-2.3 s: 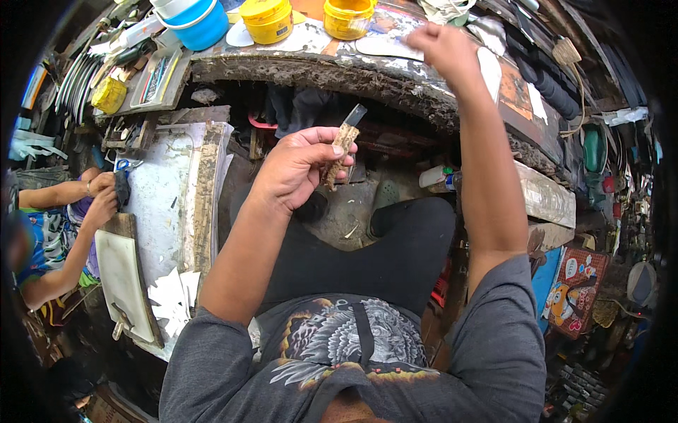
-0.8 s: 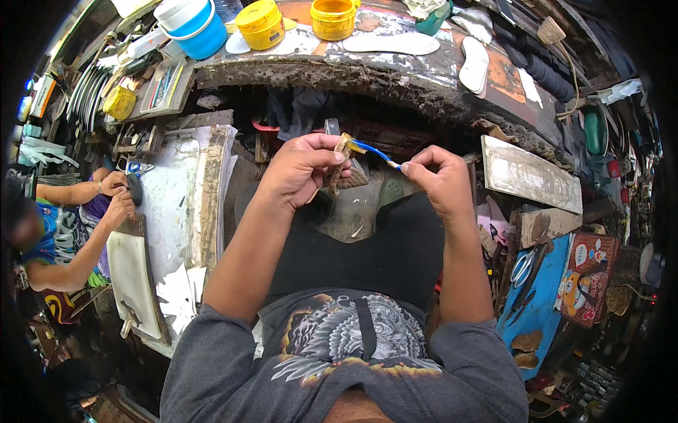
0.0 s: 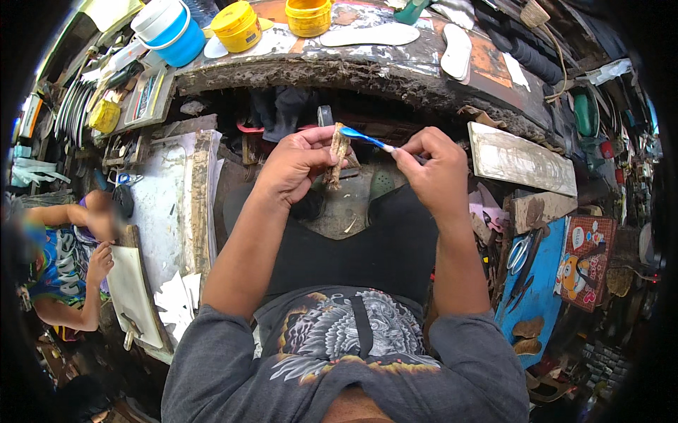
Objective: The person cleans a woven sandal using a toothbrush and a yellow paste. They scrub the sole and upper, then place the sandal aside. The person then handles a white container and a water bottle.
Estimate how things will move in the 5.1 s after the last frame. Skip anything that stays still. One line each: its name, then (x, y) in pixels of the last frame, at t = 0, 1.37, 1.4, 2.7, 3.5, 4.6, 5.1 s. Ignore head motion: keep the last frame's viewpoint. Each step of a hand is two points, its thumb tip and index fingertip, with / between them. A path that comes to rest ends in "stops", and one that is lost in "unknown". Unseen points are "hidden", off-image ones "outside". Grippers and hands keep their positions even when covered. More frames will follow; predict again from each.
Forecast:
blue toothbrush: (375, 143) (377, 149) (375, 155) (371, 133) (373, 128) (362, 97) (379, 84)
woven wedge sandal with loose braid: (337, 157) (342, 162) (343, 161) (335, 137) (328, 135) (338, 174) (345, 172)
left hand: (336, 157)/(343, 132) (340, 164)/(347, 139) (341, 164)/(347, 139) (338, 151)/(336, 119) (331, 141)/(329, 119) (333, 133)/(345, 123) (367, 142)/(374, 148)
right hand: (402, 157)/(413, 158) (400, 167)/(408, 168) (400, 166)/(409, 167) (343, 161)/(345, 162) (337, 155)/(343, 142) (363, 143)/(356, 139) (391, 134)/(384, 131)

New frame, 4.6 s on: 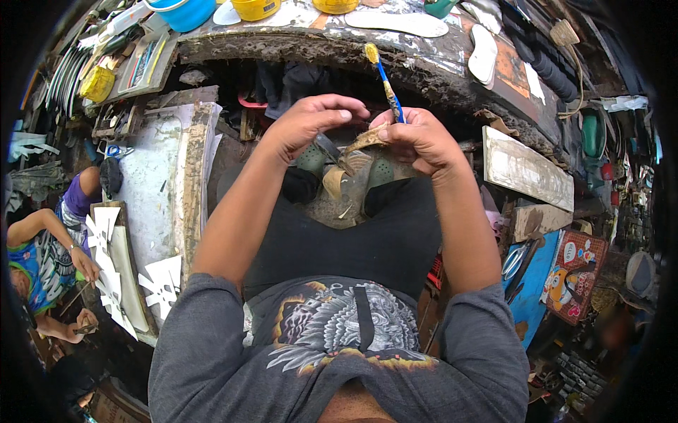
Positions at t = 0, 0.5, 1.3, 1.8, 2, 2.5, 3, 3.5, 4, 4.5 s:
blue toothbrush: (386, 82) (405, 71) (392, 59) (373, 21) (366, 8) outside outside (373, 43) stops
woven wedge sandal with loose braid: (350, 161) (358, 159) (348, 143) (328, 125) (323, 113) (325, 107) (324, 105) (319, 109) stops
left hand: (348, 116)/(361, 107) (385, 130)/(390, 138) (370, 128)/(378, 113) (345, 88)/(334, 73) (341, 66)/(326, 56) (340, 71)/(327, 61) (337, 67)/(326, 59) (335, 67)/(324, 54) stops
right hand: (380, 131)/(373, 125) (411, 126)/(403, 121) (400, 98)/(393, 96) outside outside outside outside (395, 50)/(400, 54) (389, 49)/(395, 48) (387, 55)/(395, 55)

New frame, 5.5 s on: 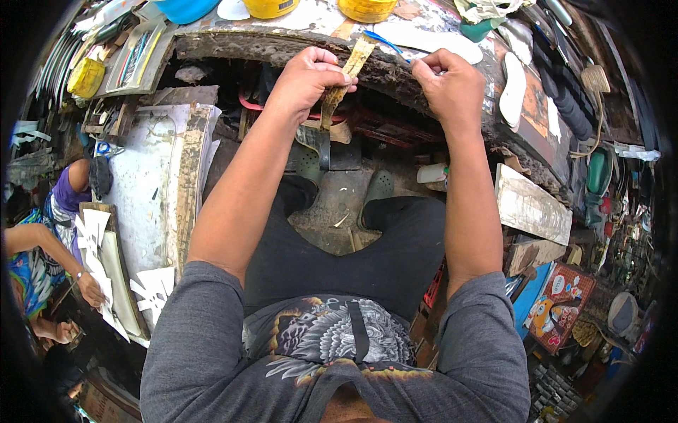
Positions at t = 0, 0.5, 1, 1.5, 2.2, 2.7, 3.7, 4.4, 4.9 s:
blue toothbrush: (394, 48) (386, 57) (405, 51) (409, 47) (394, 71) (412, 51) (426, 118) (431, 124) (433, 127)
woven wedge sandal with loose braid: (326, 125) (324, 126) (324, 126) (324, 126) (327, 127) (322, 131) (343, 171) (341, 173) (358, 166)
left hand: (349, 76)/(335, 61) (348, 79)/(334, 64) (347, 78)/(333, 64) (347, 78)/(333, 63) (348, 79)/(337, 65) (349, 94)/(353, 65) (340, 149)/(364, 102) (338, 154)/(364, 112) (343, 151)/(367, 112)
right hand: (416, 64)/(426, 65) (413, 68)/(423, 70) (421, 75)/(429, 79) (428, 66)/(438, 70) (412, 94)/(422, 96) (435, 79)/(440, 85) (447, 138)/(449, 141) (459, 140)/(459, 150) (463, 148)/(464, 155)

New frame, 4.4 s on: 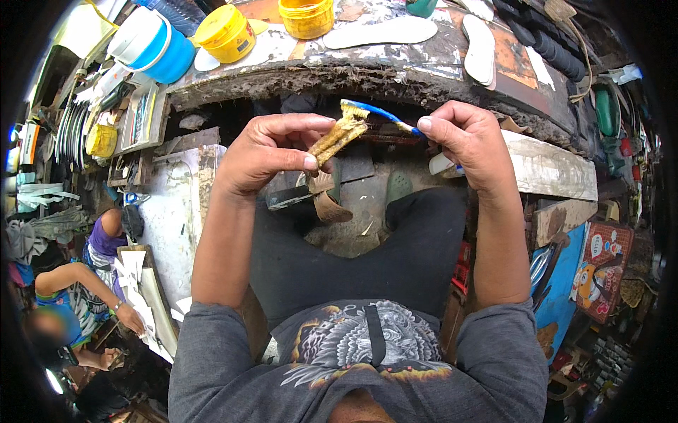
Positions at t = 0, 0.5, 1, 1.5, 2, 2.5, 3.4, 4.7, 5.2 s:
blue toothbrush: (391, 117) (396, 120) (412, 134) (408, 136) (417, 140) (410, 157) (398, 152) (295, 125) (290, 174)
woven wedge sandal with loose braid: (320, 184) (334, 174) (326, 188) (333, 185) (331, 194) (328, 196) (323, 197) (322, 411) (288, 233)
left hand: (311, 168)/(328, 126) (316, 165)/(332, 125) (317, 166)/(335, 125) (320, 171)/(343, 132) (324, 174)/(347, 136) (317, 188)/(342, 155) (318, 179)/(339, 138) unknown
right hand: (422, 124)/(428, 134) (429, 130)/(435, 137) (436, 137)/(443, 140) (430, 146)/(435, 147) (441, 156)/(445, 155) (430, 166)/(434, 167) (425, 161)/(431, 166) (311, 169)/(289, 156) (291, 209)/(263, 190)

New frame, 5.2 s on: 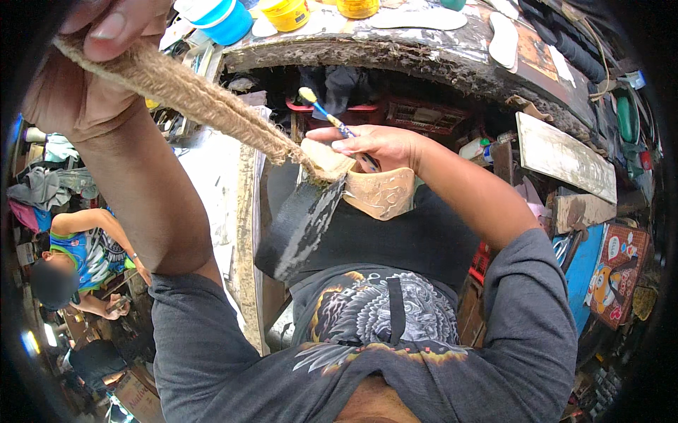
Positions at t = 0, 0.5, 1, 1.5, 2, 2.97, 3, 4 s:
blue toothbrush: (335, 122) (428, 66) (636, 111) (643, 159) (643, 193) (607, 219) (606, 219) (604, 191)
woven wedge sandal with loose braid: (326, 174) (365, 113) (525, 7) (539, 13) (626, 95) (617, 143) (617, 144) hidden
right hand: (333, 148)/(307, 137) (401, 96)/(392, 55) unknown

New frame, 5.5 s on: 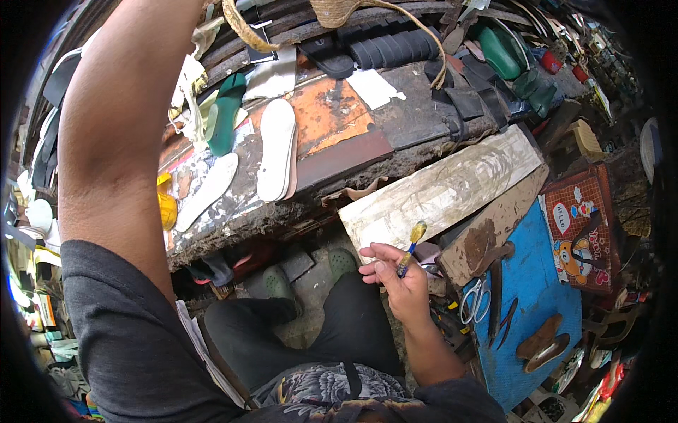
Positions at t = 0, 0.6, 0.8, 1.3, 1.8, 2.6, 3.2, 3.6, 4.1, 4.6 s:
blue toothbrush: (410, 252) (411, 252) (411, 249) (458, 184) (411, 260) (315, 290) (364, 286) (257, 287) (271, 295) (266, 311)
woven wedge sandal with loose braid: (242, 30) (256, 21) (256, 21) (256, 21) (256, 21) (256, 21) (256, 21) hidden hidden hidden
woven wedge sandal with loose braid: (335, 11) (348, 11) (345, 13) (355, 102) (324, 224) (262, 294) (251, 320) (248, 335) (258, 331) (269, 334)
left hand: outside outside outside (320, 131)/(312, 110) (329, 331)/(308, 299) (255, 356)/(234, 314) (255, 353)/(241, 310) (243, 353)/(226, 320) (240, 345)/(231, 318) (248, 334)/(249, 321)
right hand: (380, 263)/(372, 246) (378, 268)/(369, 252) (378, 266)/(367, 252) (415, 196)/(402, 172) (363, 273)/(354, 231) (322, 301)/(268, 293) (316, 289)/(313, 277) (261, 321)/(244, 293) (278, 321)/(273, 305) (269, 321)/(274, 306)

